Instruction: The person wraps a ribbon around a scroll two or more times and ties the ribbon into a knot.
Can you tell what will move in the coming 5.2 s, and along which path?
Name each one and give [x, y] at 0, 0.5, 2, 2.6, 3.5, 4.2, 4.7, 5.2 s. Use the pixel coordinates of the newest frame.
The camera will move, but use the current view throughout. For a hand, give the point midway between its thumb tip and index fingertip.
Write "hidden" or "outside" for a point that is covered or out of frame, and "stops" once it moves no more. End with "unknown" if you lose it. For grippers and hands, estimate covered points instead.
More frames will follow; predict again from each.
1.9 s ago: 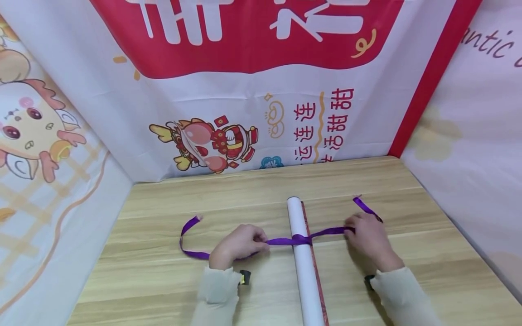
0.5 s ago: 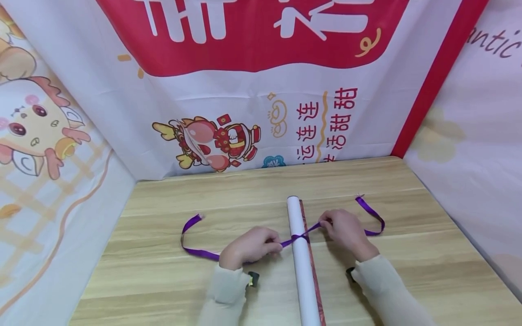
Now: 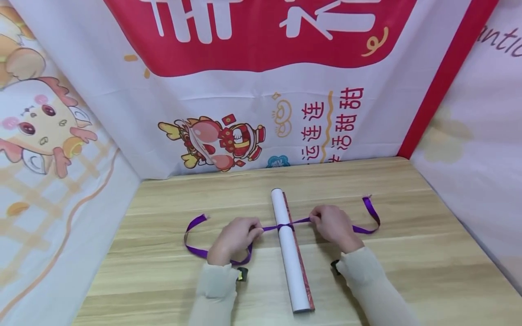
left hand: [259, 232] [260, 233] [274, 244] [282, 211] [283, 198] [278, 199] [278, 197] [278, 201]

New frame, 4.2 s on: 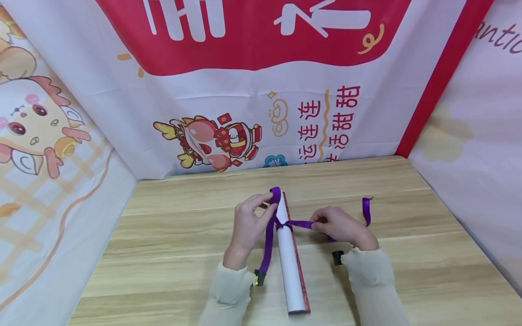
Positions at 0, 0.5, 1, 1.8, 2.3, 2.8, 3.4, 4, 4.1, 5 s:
purple ribbon: [285, 224] [285, 224] [285, 224] [287, 224] [286, 224] [276, 221] [278, 220] [274, 221] [273, 220] [269, 225]
left hand: [272, 199] [273, 197] [274, 201] [275, 203] [274, 203] [272, 204] [269, 206] [265, 210] [264, 208] [259, 205]
right hand: [308, 225] [308, 225] [308, 225] [349, 212] [341, 212] [282, 205] [310, 219] [265, 265] [258, 267] [242, 271]

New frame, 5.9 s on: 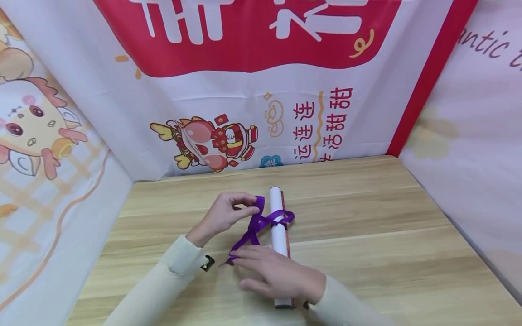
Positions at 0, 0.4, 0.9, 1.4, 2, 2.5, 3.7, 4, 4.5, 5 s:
purple ribbon: [265, 223] [275, 226] [278, 225] [282, 225] [279, 228] [276, 227] [271, 223] [270, 223] [272, 220] [275, 219]
left hand: [255, 206] [261, 209] [272, 211] [270, 207] [269, 208] [271, 209] [269, 209] stops
right hand: [234, 270] [290, 243] [319, 241] [355, 239] [296, 240] [275, 258] [268, 217] [271, 215] [271, 211] [277, 213]

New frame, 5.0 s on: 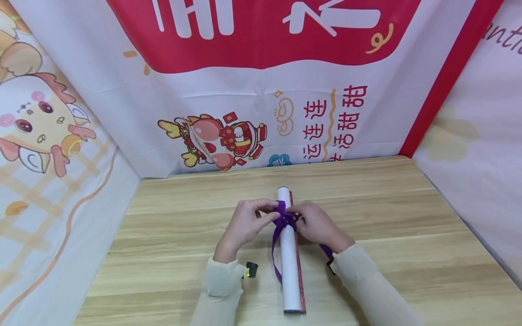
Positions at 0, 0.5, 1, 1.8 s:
left hand: [276, 210] [271, 213] [255, 224] [242, 224]
right hand: [286, 214] [303, 216] [318, 219] [327, 226]

